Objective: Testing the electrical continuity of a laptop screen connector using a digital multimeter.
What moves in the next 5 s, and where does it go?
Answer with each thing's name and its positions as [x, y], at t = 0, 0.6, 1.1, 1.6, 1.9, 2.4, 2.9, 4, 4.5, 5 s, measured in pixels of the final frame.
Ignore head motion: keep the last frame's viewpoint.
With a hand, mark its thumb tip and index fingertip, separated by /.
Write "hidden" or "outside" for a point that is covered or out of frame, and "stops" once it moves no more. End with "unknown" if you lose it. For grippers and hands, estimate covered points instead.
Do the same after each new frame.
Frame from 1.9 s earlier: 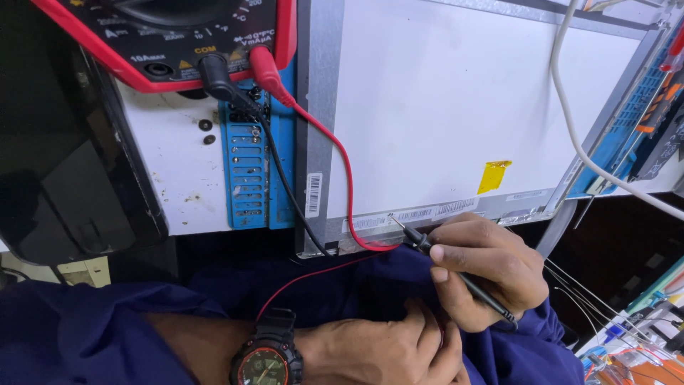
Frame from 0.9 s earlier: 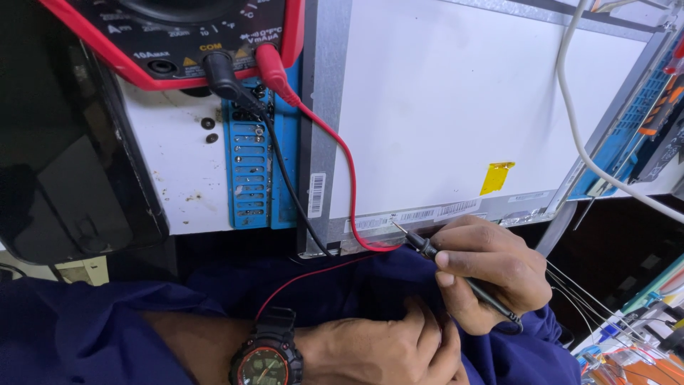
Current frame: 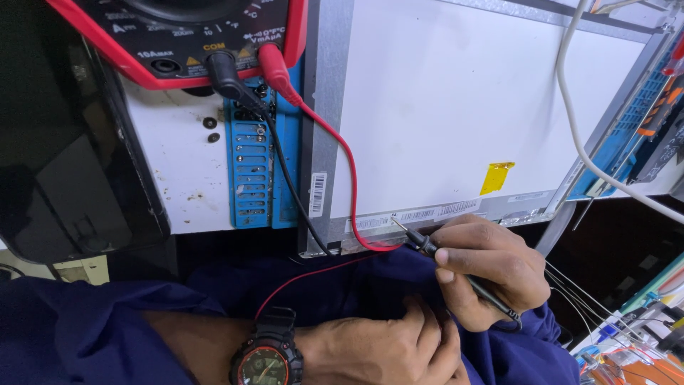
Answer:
black multimeter probe: [457, 269] [459, 271] [501, 253] [447, 274] [437, 271] [429, 269] [428, 268] [604, 257] [584, 272] [631, 314]
red multimeter probe: hidden hidden hidden hidden hidden hidden hidden [441, 351] [463, 345] [543, 360]
left hand: [441, 366]/[451, 345] [441, 364]/[449, 344] [445, 367]/[449, 350] [448, 359]/[442, 353] [451, 373]/[439, 355] [453, 377]/[440, 353] [446, 350]/[439, 354] [451, 347]/[445, 339] [473, 339]/[466, 339] [562, 368]/[546, 357]
right hand: [444, 266]/[446, 258] [448, 270]/[450, 260] [479, 266]/[509, 256] [420, 273]/[441, 267] [418, 261]/[438, 270] [412, 256]/[425, 266] [418, 258]/[418, 269] [599, 238]/[608, 234] [573, 254]/[578, 253] [602, 303]/[606, 285]

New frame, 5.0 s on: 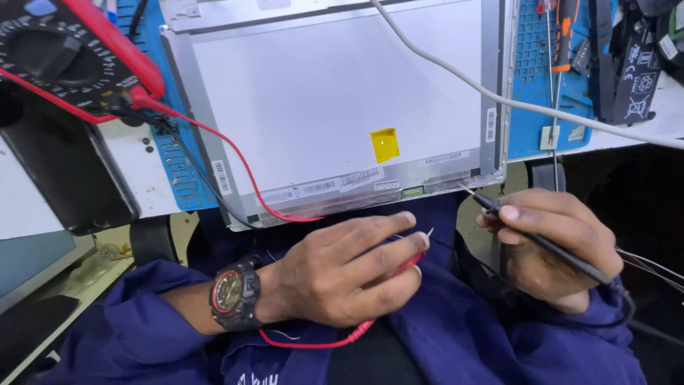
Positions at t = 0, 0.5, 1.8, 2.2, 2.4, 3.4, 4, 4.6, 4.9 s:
black multimeter probe: [538, 238] [516, 211] [502, 204] [503, 213] [506, 212] [485, 186] [486, 186] [483, 186] [489, 184]
red multimeter probe: [398, 274] [383, 227] [382, 224] [377, 221] [374, 221] [367, 215] [368, 216] [374, 217] [381, 217]
left hand: [409, 276]/[410, 275] [396, 218]/[394, 222] [391, 215]/[389, 220] [387, 210]/[383, 221] [384, 212]/[381, 221] [376, 208]/[382, 214] [377, 210]/[382, 215] [385, 220]/[389, 213] [396, 207]/[394, 212]
right hand: [503, 232]/[508, 214] [483, 207]/[480, 196] [469, 202]/[464, 192] [459, 209]/[466, 198] [450, 203]/[457, 195] [437, 185]/[440, 182] [437, 185]/[441, 184] [435, 183]/[438, 181] [437, 179]/[441, 180]

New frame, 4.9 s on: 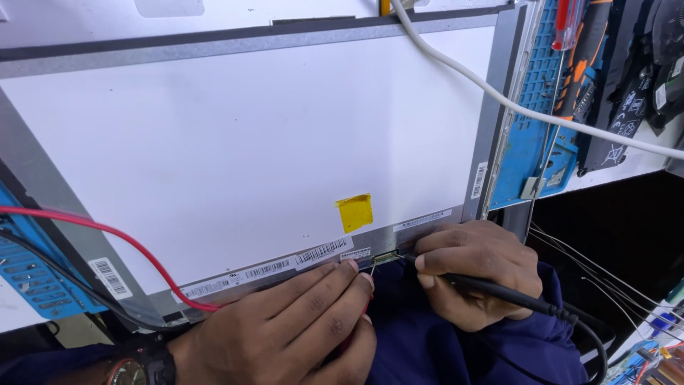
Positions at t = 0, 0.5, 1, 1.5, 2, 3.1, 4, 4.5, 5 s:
red multimeter probe: [348, 334] [359, 327] [357, 324] [362, 318] stops

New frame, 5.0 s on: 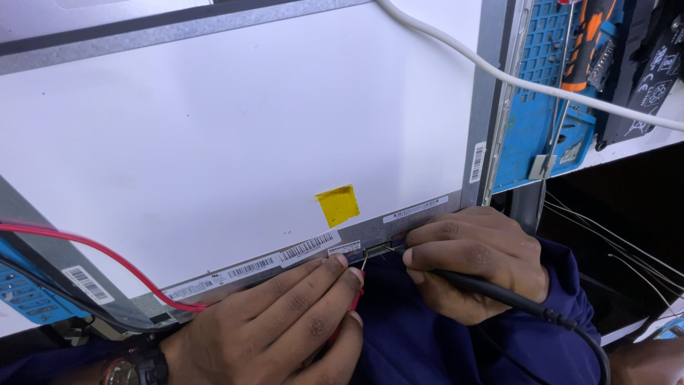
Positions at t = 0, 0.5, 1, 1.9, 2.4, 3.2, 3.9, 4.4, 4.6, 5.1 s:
left hand: [355, 316]/[355, 319] [353, 319]/[354, 318] [354, 316]/[353, 319] [350, 341]/[357, 321] [351, 343]/[357, 322] [353, 344]/[358, 319] [358, 331]/[360, 320] stops

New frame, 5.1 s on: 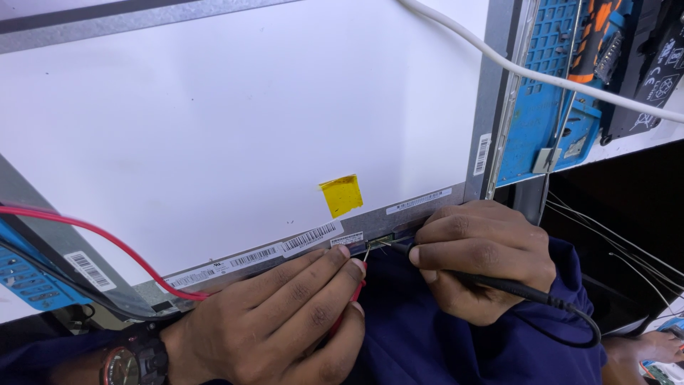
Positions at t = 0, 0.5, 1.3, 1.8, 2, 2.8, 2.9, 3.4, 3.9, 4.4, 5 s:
black multimeter probe: [473, 279] [475, 278] [477, 278] [481, 277] [480, 276] [484, 276] [484, 276] [484, 277] [485, 276] [488, 275] [491, 274]
right hand: [421, 261]/[417, 258] [421, 259]/[418, 258] [424, 258]/[421, 256] [426, 257]/[423, 255] [425, 257]/[422, 256] [428, 257]/[424, 254] [429, 256]/[424, 255] [430, 255]/[424, 254] [430, 253]/[426, 255] [434, 254]/[427, 253] [437, 255]/[430, 253]

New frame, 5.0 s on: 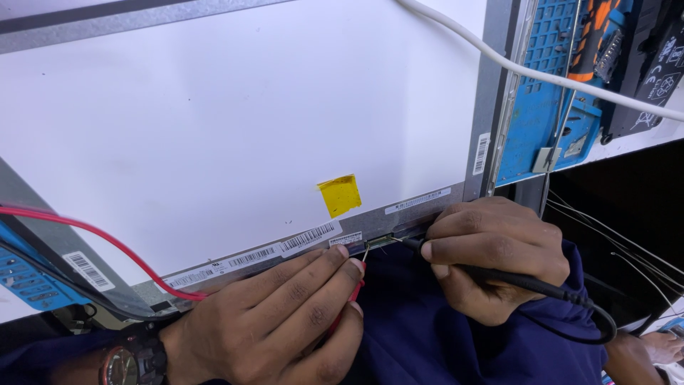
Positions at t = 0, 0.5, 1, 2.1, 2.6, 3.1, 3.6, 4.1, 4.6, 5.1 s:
black multimeter probe: [489, 274] [487, 273] [489, 273] [482, 272] [482, 272] [483, 271] [483, 272] [476, 273] [474, 271] [466, 286]
red multimeter probe: [344, 310] [342, 312] [342, 310] [341, 311] [341, 311] [342, 310] [341, 311] [311, 342] [304, 342] [316, 338]
left hand: [349, 325]/[354, 312] [348, 327]/[353, 314] [347, 326]/[353, 314] [345, 328]/[350, 312] [345, 327]/[351, 313] [345, 327]/[354, 312] [344, 326]/[351, 314] [322, 344]/[330, 330] [314, 347]/[323, 332] [325, 352]/[334, 328]
right hand: [435, 254]/[428, 253] [435, 255]/[428, 254] [435, 253]/[428, 252] [432, 254]/[425, 251] [433, 254]/[426, 252] [433, 252]/[426, 251] [431, 252]/[426, 252] [427, 264]/[426, 247] [430, 267]/[427, 244] [431, 271]/[437, 258]

